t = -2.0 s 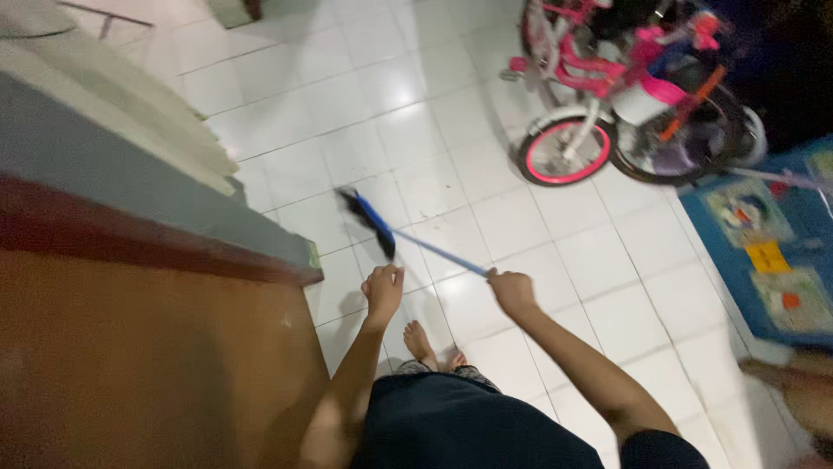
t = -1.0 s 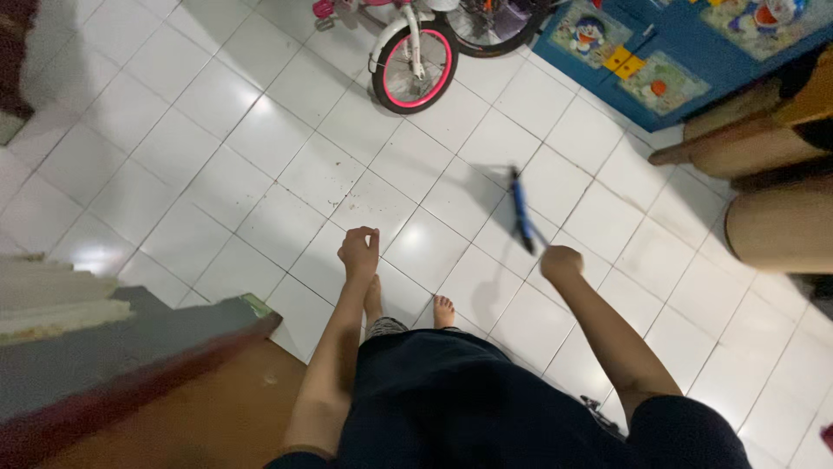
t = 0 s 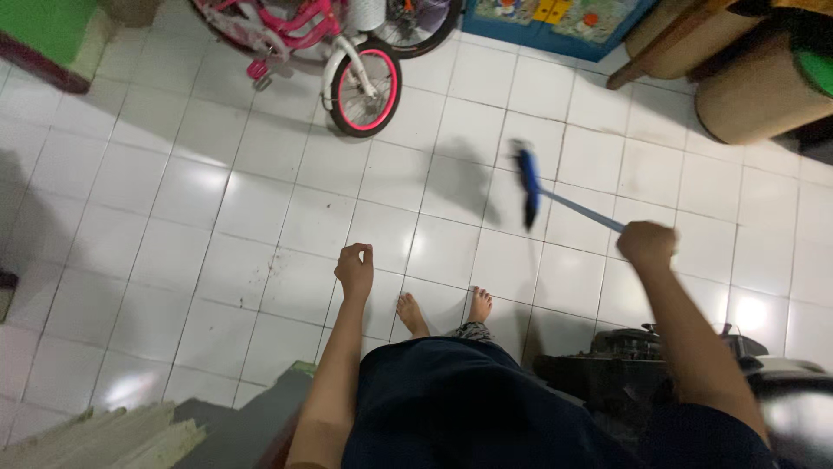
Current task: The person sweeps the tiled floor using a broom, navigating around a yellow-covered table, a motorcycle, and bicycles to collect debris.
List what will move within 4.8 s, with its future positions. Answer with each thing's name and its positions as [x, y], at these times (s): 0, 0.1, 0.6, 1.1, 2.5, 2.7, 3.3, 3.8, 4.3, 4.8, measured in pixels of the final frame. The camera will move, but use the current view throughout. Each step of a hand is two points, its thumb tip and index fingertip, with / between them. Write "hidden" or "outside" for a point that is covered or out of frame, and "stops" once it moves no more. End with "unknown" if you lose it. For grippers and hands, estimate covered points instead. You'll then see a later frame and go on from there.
blue broom with black bristles: [543, 191] [576, 197] [399, 223] [457, 147] [459, 80] [521, 23] [427, 21] [360, 9] [318, 44] [274, 50]
left hand: [369, 248]/[367, 251] [376, 242]/[373, 246] [367, 238]/[364, 241] [372, 204]/[370, 208] [391, 106]/[387, 113] [386, 86]/[384, 92] [350, 48]/[347, 54] [378, 34]/[372, 25] [292, 24]/[290, 31] [253, 31]/[250, 34]
right hand: [629, 238]/[634, 245] [617, 251]/[619, 256] [472, 263]/[473, 261] [579, 179]/[588, 184] [583, 49]/[591, 52] [591, 25]/[594, 31] [473, 34]/[470, 33] [356, 30]/[362, 32] outside outside

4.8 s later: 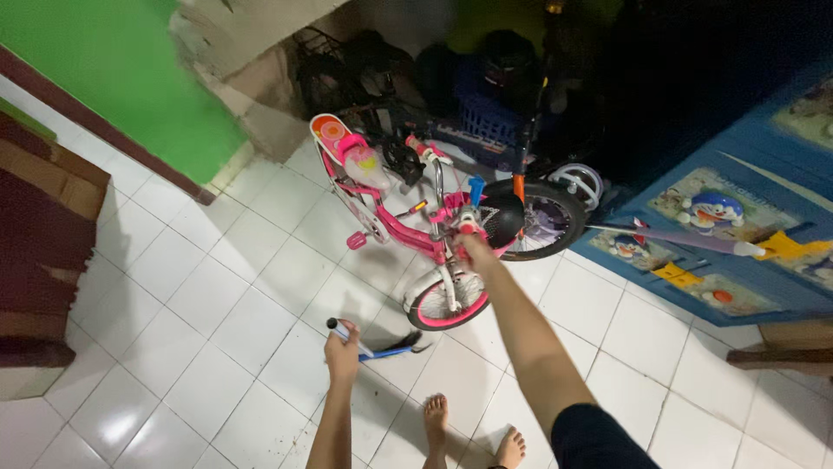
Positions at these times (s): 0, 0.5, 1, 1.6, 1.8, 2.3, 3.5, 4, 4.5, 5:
blue broom with black bristles: [372, 356] [377, 336] [373, 330] [377, 309] [395, 313] [468, 334] [648, 426] [563, 446] [501, 434] [488, 433]
pink child's bicycle with basket: [414, 234] [398, 244] [397, 247] [437, 253] [455, 263] [510, 283] [521, 320] [489, 327] [459, 330] [466, 333]
left hand: [359, 330]/[354, 331] [366, 320]/[364, 314] [369, 326]/[369, 327] [404, 318]/[406, 311] [426, 318]/[430, 309] [511, 329]/[510, 320] [662, 386]/[656, 377] [593, 406]/[588, 398] [521, 386]/[515, 385] [505, 380]/[493, 376]
right hand: [450, 236]/[453, 241] [384, 287]/[393, 291] [383, 310]/[388, 313] [451, 320]/[456, 326] [483, 326]/[488, 333] [572, 362]/[579, 370] outside outside outside outside

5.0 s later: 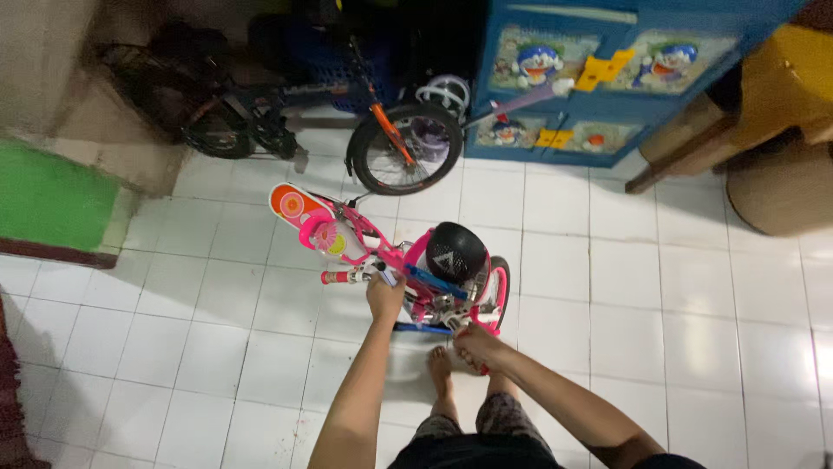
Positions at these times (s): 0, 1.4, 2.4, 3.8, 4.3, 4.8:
blue broom with black bristles: [406, 324] [465, 294] [556, 288] [546, 300] [511, 328] [437, 298]
pink child's bicycle with basket: [397, 264] [484, 274] [501, 248] [584, 249] [572, 248] [572, 248]
left hand: [403, 276]/[393, 277] [512, 287]/[507, 282] [568, 267]/[552, 275] [599, 281]/[576, 283] [559, 289]/[549, 281] [493, 278]/[479, 270]
right hand: [458, 343]/[458, 343] [617, 346]/[609, 339] [610, 266]/[615, 270] [748, 302]/[782, 287] [608, 297]/[609, 271] [522, 247]/[506, 274]

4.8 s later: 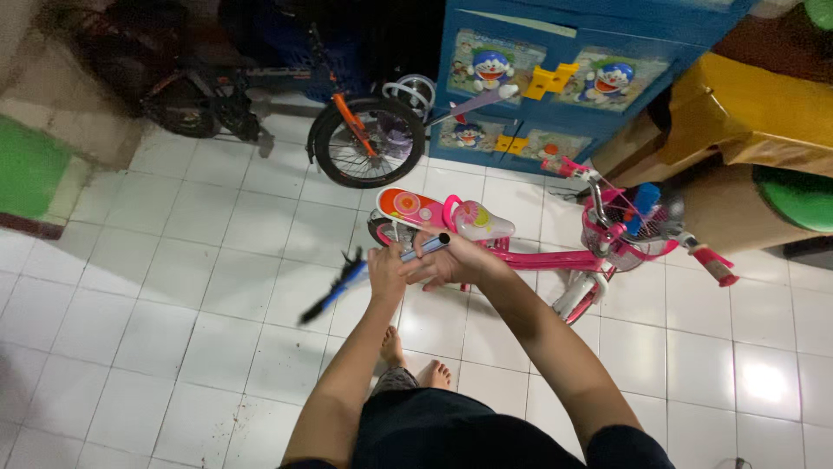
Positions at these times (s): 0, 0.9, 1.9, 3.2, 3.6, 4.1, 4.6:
blue broom with black bristles: [354, 272] [480, 148] [413, 169] [323, 223] [318, 238] [304, 302] [211, 347]
left hand: [417, 261]/[403, 251] [411, 197]/[405, 187] [369, 228]/[363, 225] [354, 268]/[349, 269] [340, 291]/[335, 292] [284, 370]/[280, 372] [249, 401]/[246, 404]
right hand: [430, 227]/[416, 251] [510, 157]/[511, 159] [443, 180]/[447, 175] [381, 204]/[376, 201] [404, 207]/[401, 201] [359, 291]/[359, 288] [285, 272]/[294, 266]

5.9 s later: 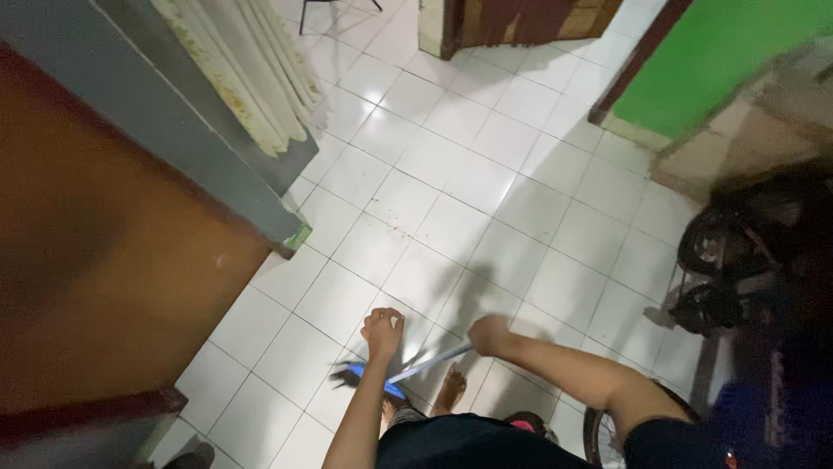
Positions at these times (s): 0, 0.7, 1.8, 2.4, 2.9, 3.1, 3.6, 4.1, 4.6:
blue broom with black bristles: [394, 379] [406, 251] [422, 242] [411, 342] [426, 237] [396, 205] [326, 439] [250, 393] [327, 241]
left hand: [402, 318]/[400, 317] [382, 320]/[381, 319] [380, 346]/[378, 346] [398, 346]/[396, 347] [399, 351]/[397, 350] [394, 352]/[392, 351] [349, 397]/[346, 396] [292, 433]/[291, 432] [270, 378]/[269, 378]
right hand: [481, 339]/[486, 340] [477, 270]/[479, 273] [500, 202]/[501, 203] [483, 263]/[487, 262] [506, 179]/[508, 180] [470, 193]/[473, 195] [392, 331]/[392, 332] [329, 315]/[334, 312] [377, 229]/[381, 230]

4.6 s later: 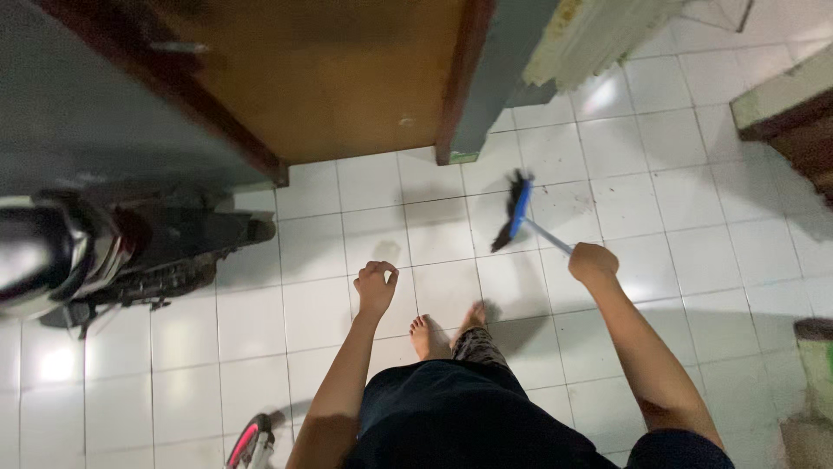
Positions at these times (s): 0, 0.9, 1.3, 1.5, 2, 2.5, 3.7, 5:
blue broom with black bristles: [527, 220] [516, 194] [628, 166] [580, 148] [601, 134] [682, 233] [703, 306] outside
left hand: [394, 274]/[393, 273] [460, 211]/[457, 210] [542, 183]/[540, 181] [557, 178]/[555, 176] [564, 126]/[561, 124] [609, 172]/[607, 171] [641, 278]/[640, 275] [688, 395]/[686, 391]
right hand: [579, 259]/[579, 260] [624, 236]/[627, 237] [661, 238]/[657, 239] [628, 227]/[624, 227] [630, 211]/[625, 212] [626, 349]/[619, 365] [619, 388]/[610, 394] outside

